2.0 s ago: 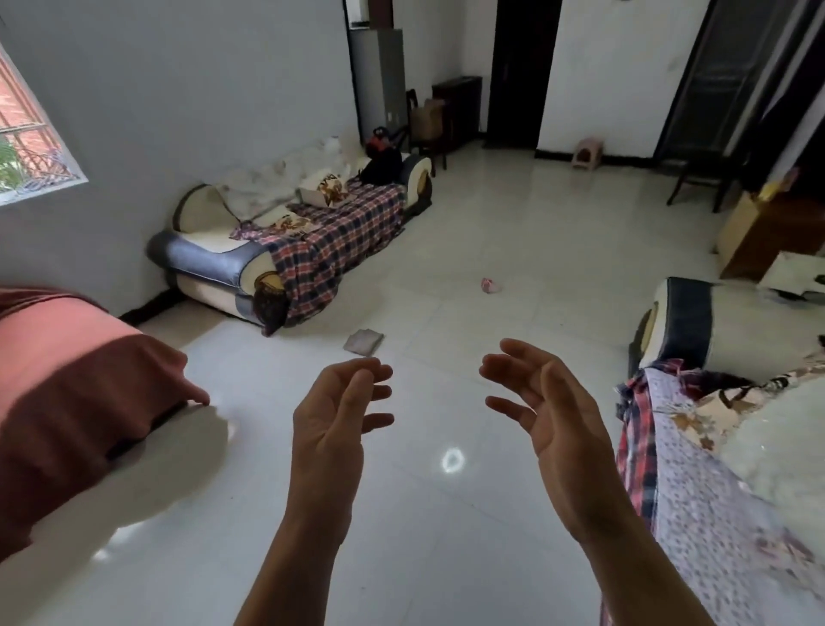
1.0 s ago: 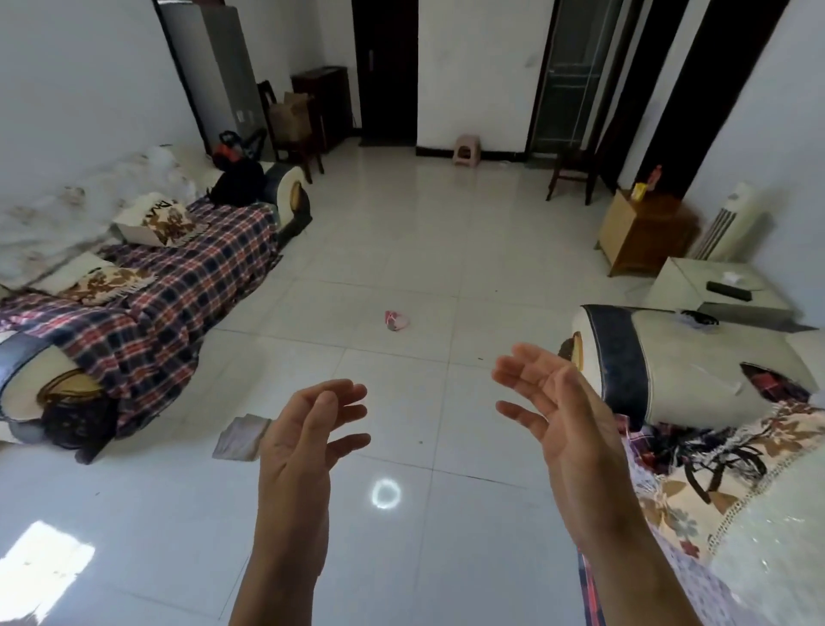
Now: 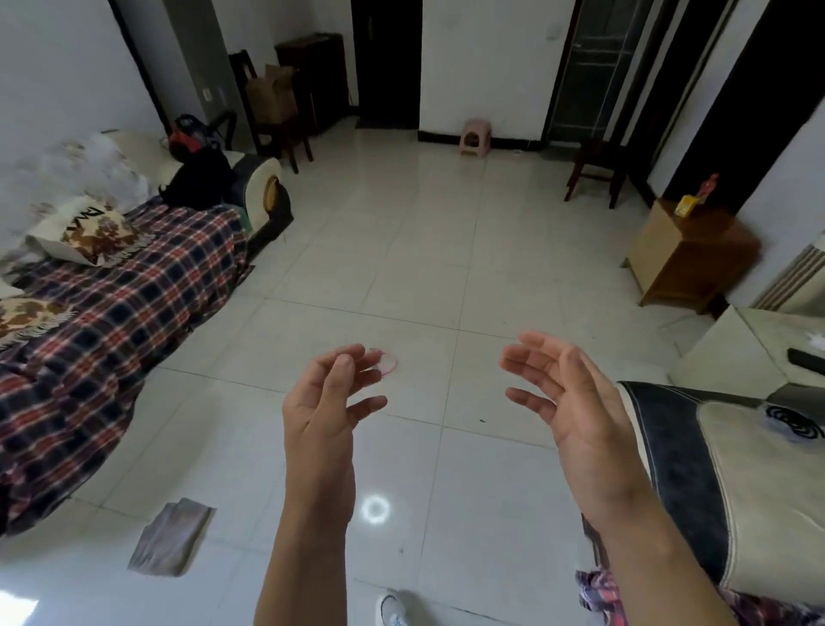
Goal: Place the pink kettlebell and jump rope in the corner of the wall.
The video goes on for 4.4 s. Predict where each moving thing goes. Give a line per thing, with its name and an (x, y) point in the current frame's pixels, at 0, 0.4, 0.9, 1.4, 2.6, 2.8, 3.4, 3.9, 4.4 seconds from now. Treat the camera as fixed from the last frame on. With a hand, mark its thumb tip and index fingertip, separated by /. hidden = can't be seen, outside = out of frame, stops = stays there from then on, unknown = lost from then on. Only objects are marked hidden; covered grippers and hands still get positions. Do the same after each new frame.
pink jump rope: (385, 363) (385, 363) (385, 363) (385, 363) (385, 363) (385, 363) (377, 358) (366, 315) (345, 230)
left hand: (340, 365)/(365, 355) (303, 268)/(322, 264) (327, 205)/(338, 206) (326, 206)/(334, 205) (356, 335)/(359, 334) (363, 344)/(365, 344) (373, 353)/(375, 355) (365, 310)/(366, 309) (344, 228)/(342, 225)
right hand: (570, 350)/(519, 337) (442, 221)/(424, 233) (412, 168)/(401, 185) (377, 164)/(371, 181) (374, 319)/(371, 322) (376, 336)/(376, 339) (373, 349)/(373, 353) (366, 304)/(364, 309) (344, 221)/(346, 222)

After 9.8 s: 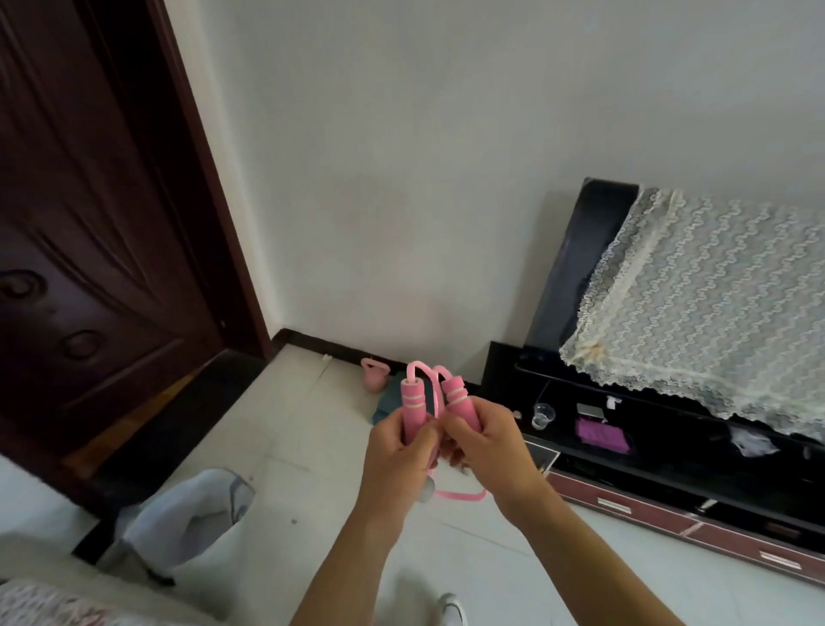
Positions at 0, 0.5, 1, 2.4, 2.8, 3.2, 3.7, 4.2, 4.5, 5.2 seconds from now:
pink jump rope: (437, 414) (411, 298) (370, 265) (360, 371) (369, 391) (371, 397) (370, 401) (355, 420) stops
left hand: (441, 422)/(436, 440) (417, 291)/(421, 294) (359, 247)/(368, 257) (353, 346)/(352, 350) (364, 371)/(361, 374) (366, 378)/(366, 384) (362, 380)/(364, 382) (358, 372)/(361, 373) (357, 354)/(359, 357) (364, 265)/(371, 267)
right hand: (449, 422)/(443, 433) (419, 270)/(412, 296) (371, 244)/(362, 251) (356, 355)/(358, 352) (366, 375)/(368, 376) (371, 377)/(369, 380) (374, 375)/(370, 375) (379, 370)/(375, 371) (381, 355)/(377, 354) (388, 262)/(383, 265)

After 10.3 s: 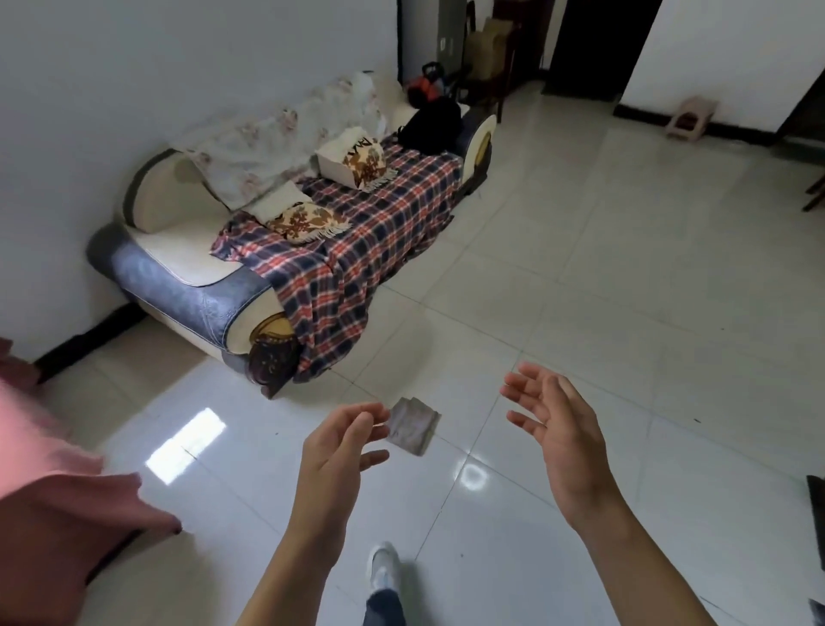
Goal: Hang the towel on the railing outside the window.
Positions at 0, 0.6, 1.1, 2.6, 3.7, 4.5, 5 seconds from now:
gray towel: (411, 426) (411, 426) (411, 426) (406, 426) (413, 437) (394, 323) (376, 223)
left hand: (362, 416)/(385, 412) (368, 286)/(382, 282) (406, 322)/(414, 316) (428, 443)/(419, 434) (400, 437)/(401, 428) (370, 320)/(373, 314) (329, 209)/(336, 198)
right hand: (549, 379)/(519, 369) (476, 247)/(459, 250) (484, 260)/(469, 265) (430, 428)/(423, 420) (423, 417)/(422, 417) (409, 297)/(407, 297) (395, 172)/(387, 169)

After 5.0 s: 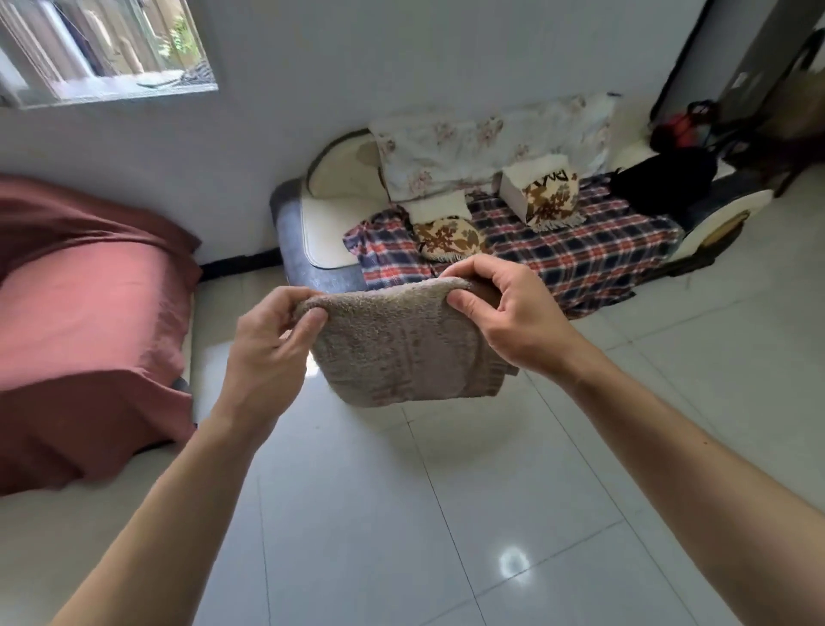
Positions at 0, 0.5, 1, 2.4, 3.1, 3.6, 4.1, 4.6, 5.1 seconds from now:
gray towel: (405, 343) (291, 247) (241, 152) (116, 41) (75, 15) (97, 6) outside outside outside
left hand: (322, 312)/(331, 305) (165, 196)/(175, 180) (138, 126)/(133, 99) (63, 45)/(53, 24) (33, 3)/outside outside outside outside outside
right hand: (448, 296)/(441, 285) (328, 164)/(318, 151) (250, 67)/(243, 60) outside outside outside outside outside outside

